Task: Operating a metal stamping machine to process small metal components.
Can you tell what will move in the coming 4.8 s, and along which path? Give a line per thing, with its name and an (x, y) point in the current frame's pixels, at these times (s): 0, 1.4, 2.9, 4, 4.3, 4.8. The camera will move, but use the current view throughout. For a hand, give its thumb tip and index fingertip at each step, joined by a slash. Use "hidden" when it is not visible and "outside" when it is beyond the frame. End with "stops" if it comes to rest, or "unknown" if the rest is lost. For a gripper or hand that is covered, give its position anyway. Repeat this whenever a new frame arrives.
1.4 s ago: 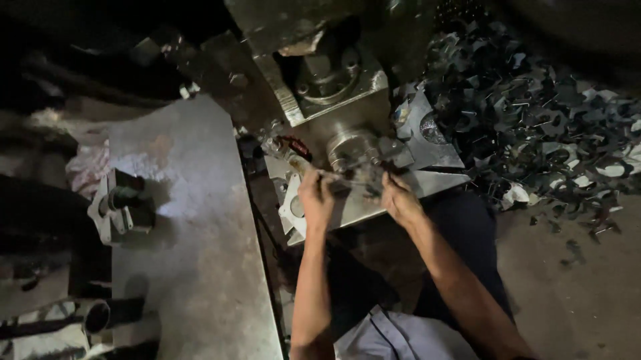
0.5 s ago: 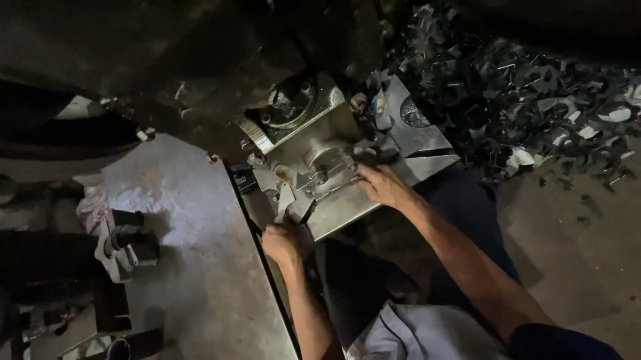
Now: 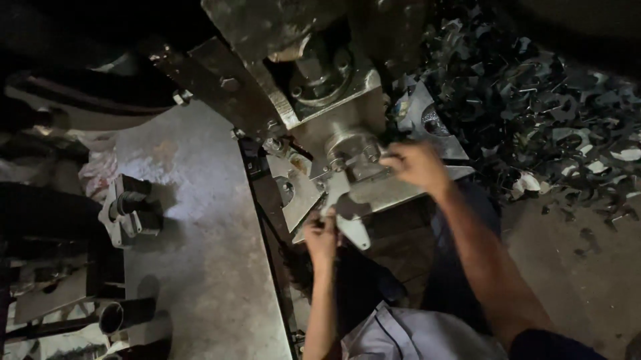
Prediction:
flat notched metal plate: (340, 208) (359, 177) (351, 166) hidden hidden hidden
left hand: (329, 209)/(329, 219) (339, 183)/(335, 171) (318, 224)/(316, 215) (196, 285)/(187, 283) (190, 285)/(180, 283) (119, 266)/(97, 274)
right hand: (388, 159)/(385, 152) (384, 170)/(375, 171) (367, 167)/(378, 148) (186, 275)/(176, 250) (142, 268)/(120, 243) (154, 256)/(130, 245)

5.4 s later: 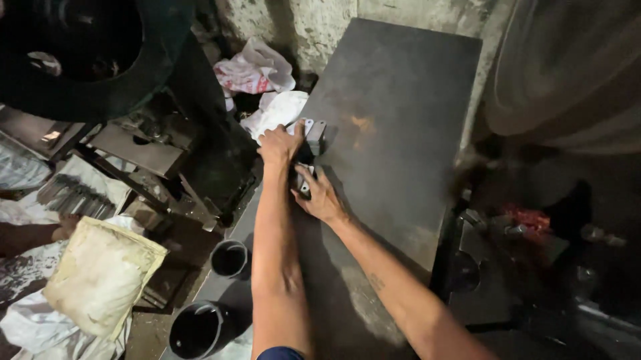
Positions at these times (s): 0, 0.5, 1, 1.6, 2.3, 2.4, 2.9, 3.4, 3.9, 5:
stack of notched metal plates: (288, 148) (295, 169) (338, 239) (361, 282) (375, 283) (377, 284) (385, 314) (394, 282) (402, 290) (402, 290)
stack of notched metal plates: (309, 155) (317, 173) (359, 244) (388, 304) (397, 305) (397, 305) (405, 329) (397, 282) (401, 283) (486, 335)
left hand: (303, 122)/(283, 131) (312, 138)/(291, 144) (357, 206)/(332, 204) (370, 261)/(351, 240) (368, 257)/(359, 249) (368, 255)/(359, 248) (370, 266)/(366, 245) (399, 269)/(384, 260) (396, 257)/(387, 251) (505, 332)/(478, 299)
right hand: (295, 190)/(299, 164) (297, 209)/(303, 182) (338, 286)/(348, 260) (368, 351)/(376, 323) (379, 354)/(388, 326) (380, 354)/(387, 326) outside/(417, 341) (400, 331)/(406, 329) (400, 334)/(395, 332) outside/(462, 345)

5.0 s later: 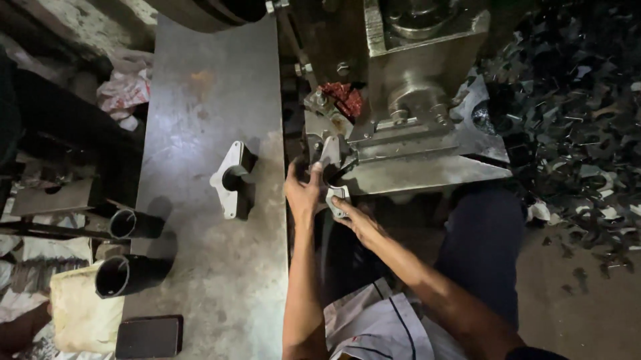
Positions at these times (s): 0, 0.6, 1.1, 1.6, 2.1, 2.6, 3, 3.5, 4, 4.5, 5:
stack of notched metal plates: (330, 178) (319, 171) (320, 164) (322, 157) (321, 156) (324, 155) stops
flat notched metal plate: hidden hidden hidden hidden hidden hidden (312, 157) (323, 146) (380, 166) (388, 166) (398, 166)
left hand: (323, 165)/(304, 157) (314, 173)/(306, 163) (316, 172)/(308, 161) (311, 162)/(307, 152) (311, 159)/(310, 152) (310, 159)/(307, 150) (307, 153)/(289, 163) (324, 146)/(328, 162) (377, 163)/(382, 173) (383, 187)/(382, 185) (386, 183)/(377, 165)
right hand: (336, 199)/(332, 197) (338, 170)/(332, 148) (341, 163)/(332, 145) (347, 159)/(343, 152) (341, 173)/(344, 163) (334, 176)/(340, 162) (372, 204)/(372, 196) (388, 200)/(373, 205) (398, 164)/(393, 171) (397, 160)/(392, 171) (412, 148)/(396, 166)

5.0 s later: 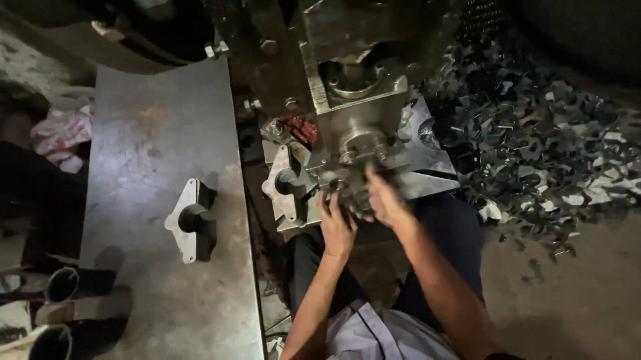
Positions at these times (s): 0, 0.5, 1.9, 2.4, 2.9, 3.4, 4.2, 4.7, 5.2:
flat notched metal plate: (356, 190) (357, 181) (370, 158) hidden hidden hidden hidden hidden hidden
flat notched metal plate: hidden hidden (271, 170) (344, 193) (342, 184) (362, 183) (364, 175) (357, 171) (376, 159)
left hand: (345, 207)/(336, 189) (339, 178)/(340, 175) (254, 179)/(254, 187) (337, 189)/(335, 202) (334, 181)/(330, 190) (350, 186)/(338, 167) (327, 209)/(321, 188) (272, 189)/(262, 204) (281, 188)/(272, 194)
right hand: (367, 172)/(354, 190) (394, 182)/(381, 179) (375, 167)/(384, 150) (428, 166)/(421, 172) (352, 192)/(350, 197) (381, 185)/(371, 191) (380, 191)/(377, 178) (376, 184)/(371, 172) (388, 164)/(391, 157)

